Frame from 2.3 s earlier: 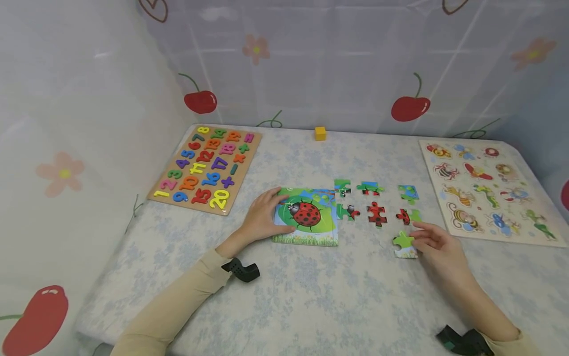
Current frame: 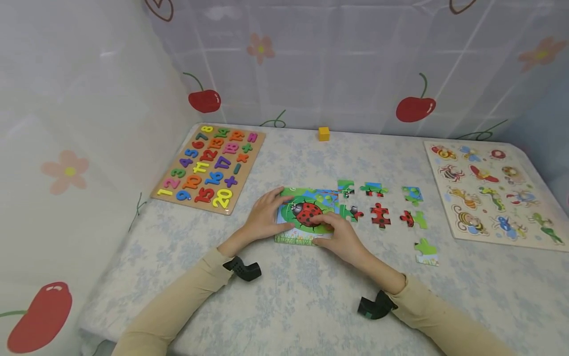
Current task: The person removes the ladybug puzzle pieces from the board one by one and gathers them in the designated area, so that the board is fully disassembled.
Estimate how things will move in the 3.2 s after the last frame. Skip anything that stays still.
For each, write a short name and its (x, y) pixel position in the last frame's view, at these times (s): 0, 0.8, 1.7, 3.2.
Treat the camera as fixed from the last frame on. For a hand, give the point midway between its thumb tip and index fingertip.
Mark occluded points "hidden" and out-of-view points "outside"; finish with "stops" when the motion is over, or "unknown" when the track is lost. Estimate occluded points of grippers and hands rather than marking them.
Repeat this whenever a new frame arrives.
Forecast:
green edge jigsaw piece with ladybug legs and grass: (307, 236) (321, 229) (387, 248) (388, 248)
right hand: (313, 231) (334, 221) (394, 236) unknown

